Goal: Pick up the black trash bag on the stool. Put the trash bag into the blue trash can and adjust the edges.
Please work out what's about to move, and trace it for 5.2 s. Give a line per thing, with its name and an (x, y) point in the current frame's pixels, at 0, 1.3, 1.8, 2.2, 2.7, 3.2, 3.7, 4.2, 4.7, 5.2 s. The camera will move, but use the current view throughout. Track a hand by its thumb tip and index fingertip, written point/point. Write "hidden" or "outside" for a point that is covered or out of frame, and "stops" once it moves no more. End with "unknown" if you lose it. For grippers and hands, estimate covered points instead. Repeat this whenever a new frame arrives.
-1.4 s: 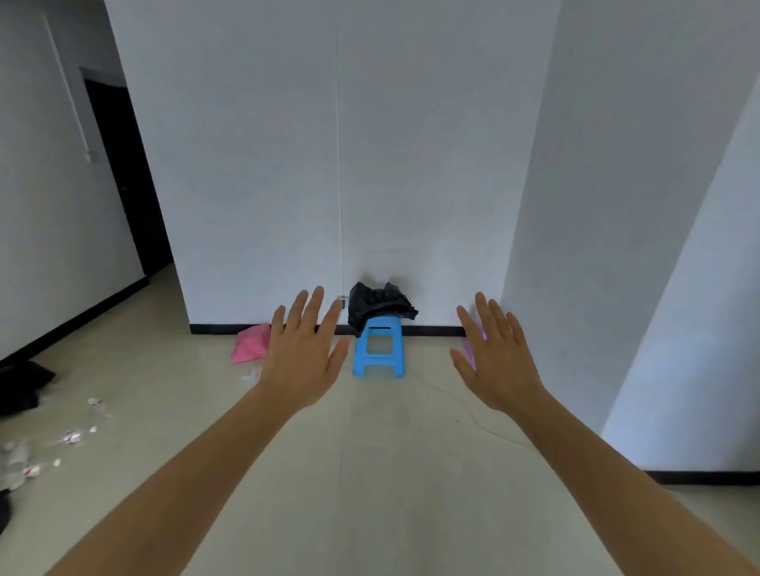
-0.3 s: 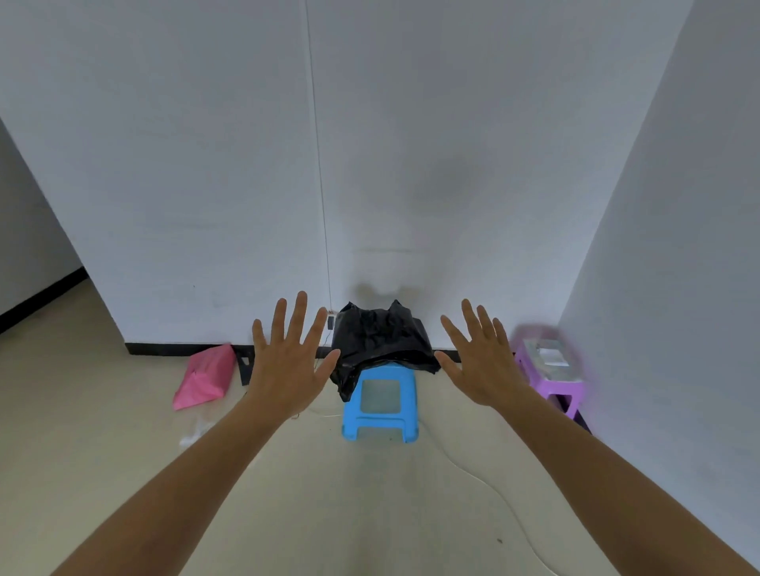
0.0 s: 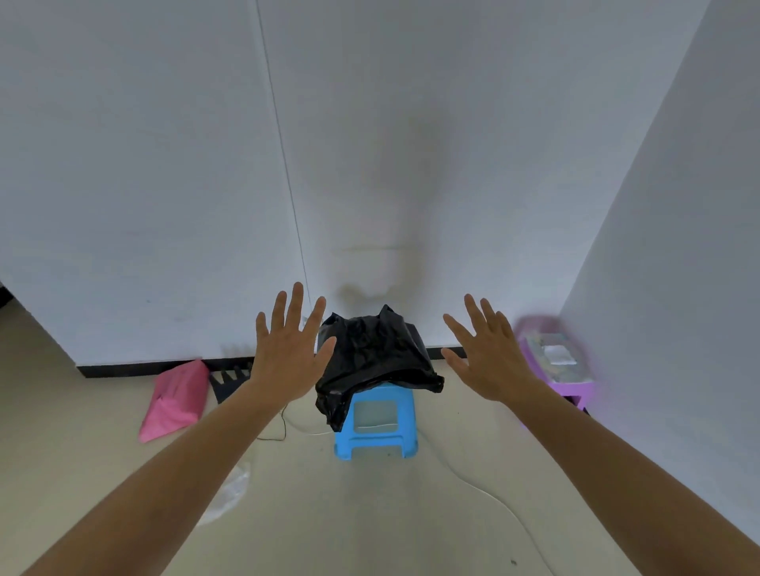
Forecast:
black trash bag: (373, 355) (364, 339) (414, 320) (549, 460) hidden hidden hidden hidden hidden hidden
left hand: (331, 337)/(317, 299) (322, 365)/(320, 364) (386, 302)/(375, 308) (532, 374)/(540, 361) unknown
right hand: (445, 346)/(450, 310) (408, 343)/(404, 338) (455, 325)/(463, 335) (661, 564)/outside unknown

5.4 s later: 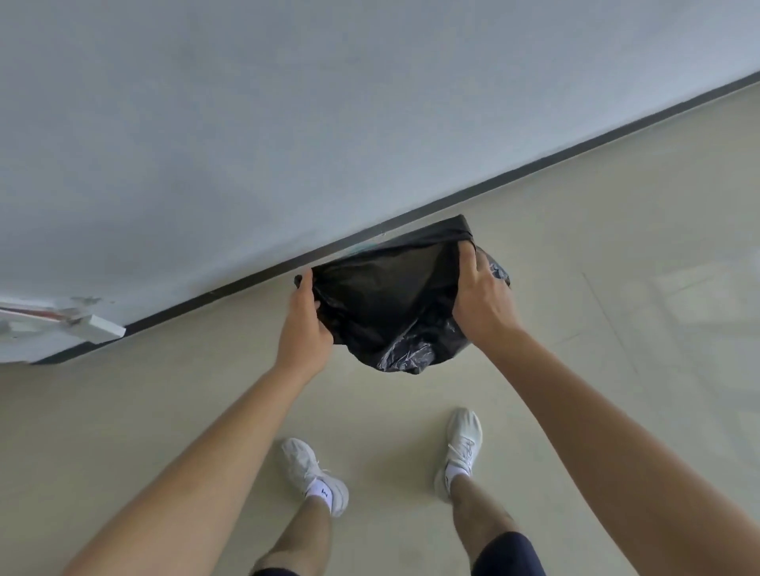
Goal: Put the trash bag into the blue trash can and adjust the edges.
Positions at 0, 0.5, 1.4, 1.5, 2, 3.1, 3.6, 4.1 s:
black trash bag: (392, 299) (370, 308) (366, 316) (368, 312) (374, 294) (377, 282) (372, 286) (369, 285)
left hand: (315, 316)/(306, 268) (326, 321)/(321, 291) (330, 293)/(350, 284) (329, 285)/(343, 276) (325, 271)/(333, 264) (342, 268)/(324, 255) (334, 295)/(331, 290) (336, 300)/(339, 287)
right hand: (473, 296)/(458, 247) (411, 302)/(413, 270) (374, 318)/(376, 305) (372, 295)/(387, 299) (428, 268)/(429, 267) (424, 262)/(422, 263) (419, 288)/(425, 276) (422, 292)/(419, 281)

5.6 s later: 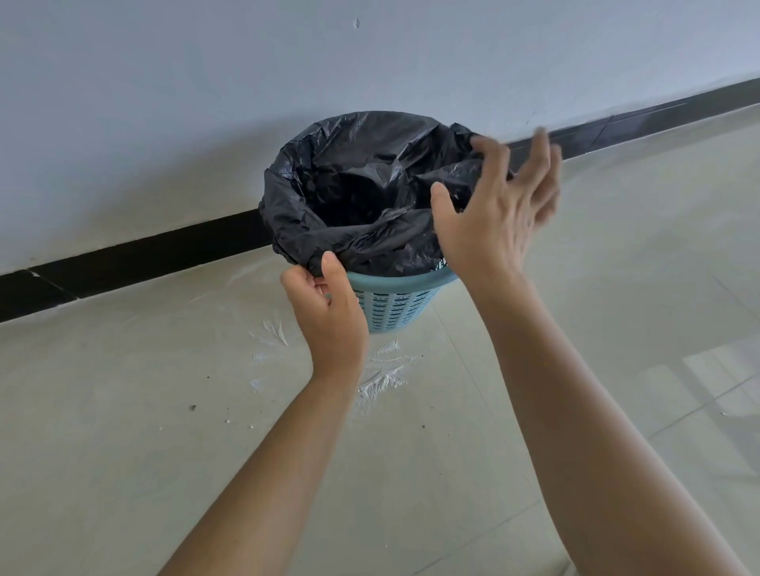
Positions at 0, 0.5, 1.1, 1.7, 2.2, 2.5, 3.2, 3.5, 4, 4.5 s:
black trash bag: (368, 194) (387, 192) (386, 198) (388, 206) (341, 213) (339, 212) (329, 195) (318, 154) hidden hidden
left hand: (328, 254)/(329, 265) (321, 251)/(328, 264) (332, 285)/(342, 292) (356, 242)/(347, 256) (358, 266)/(312, 286) (357, 274)/(311, 290) (239, 230)/(217, 173) (238, 213)/(218, 170) unknown
right hand: (439, 189)/(473, 149) (503, 254)/(500, 239) (485, 263)/(479, 256) (486, 202)/(483, 159) (375, 189)/(362, 171) (380, 234)/(367, 206) (444, 200)/(443, 148) (432, 176)/(437, 134) unknown

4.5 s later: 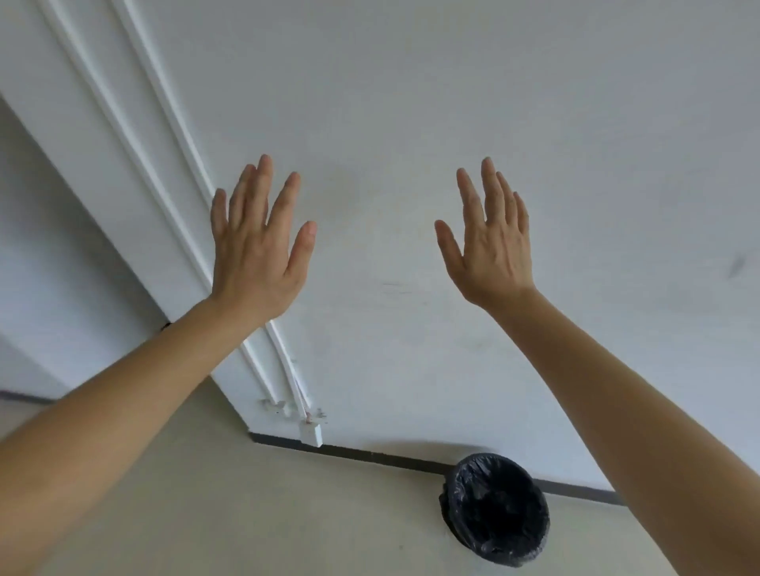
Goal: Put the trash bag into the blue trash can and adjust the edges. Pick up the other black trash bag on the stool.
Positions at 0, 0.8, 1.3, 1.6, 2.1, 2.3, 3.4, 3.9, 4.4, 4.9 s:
right hand: (442, 222)/(466, 175) outside outside outside outside outside outside outside outside outside

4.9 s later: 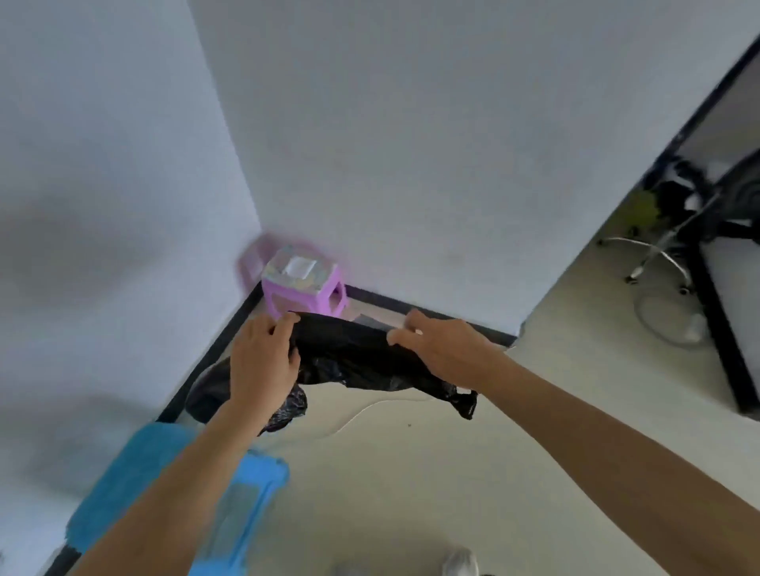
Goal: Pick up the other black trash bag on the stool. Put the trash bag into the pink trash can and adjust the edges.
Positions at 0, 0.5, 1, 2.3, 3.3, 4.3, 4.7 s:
black trash bag: (347, 354) outside hidden hidden hidden hidden hidden
left hand: (288, 355)/(289, 327) (751, 463)/outside outside unknown
right hand: (424, 347)/(399, 336) outside unknown

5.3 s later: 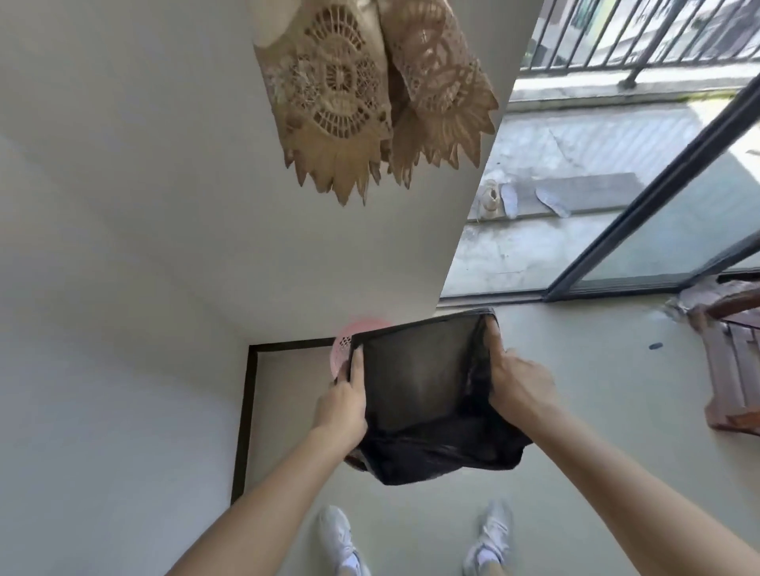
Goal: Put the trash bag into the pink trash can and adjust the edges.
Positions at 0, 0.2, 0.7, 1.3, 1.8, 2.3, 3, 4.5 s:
black trash bag: (425, 398) (406, 353) (380, 336) (369, 372) (389, 370) (389, 367) (391, 363) (385, 365)
left hand: (351, 410)/(350, 341) (357, 360)/(340, 313) (352, 353)/(335, 330) (350, 358)/(344, 349) (355, 363)/(353, 353) (354, 350)/(350, 338) (370, 344)/(357, 355) (373, 368)/(370, 371)
right hand: (501, 377)/(500, 313) (458, 332)/(456, 284) (414, 332)/(416, 301) (385, 375)/(387, 373) (407, 342)/(415, 345) (418, 345)/(410, 333) (438, 349)/(427, 348) (403, 376)/(398, 372)

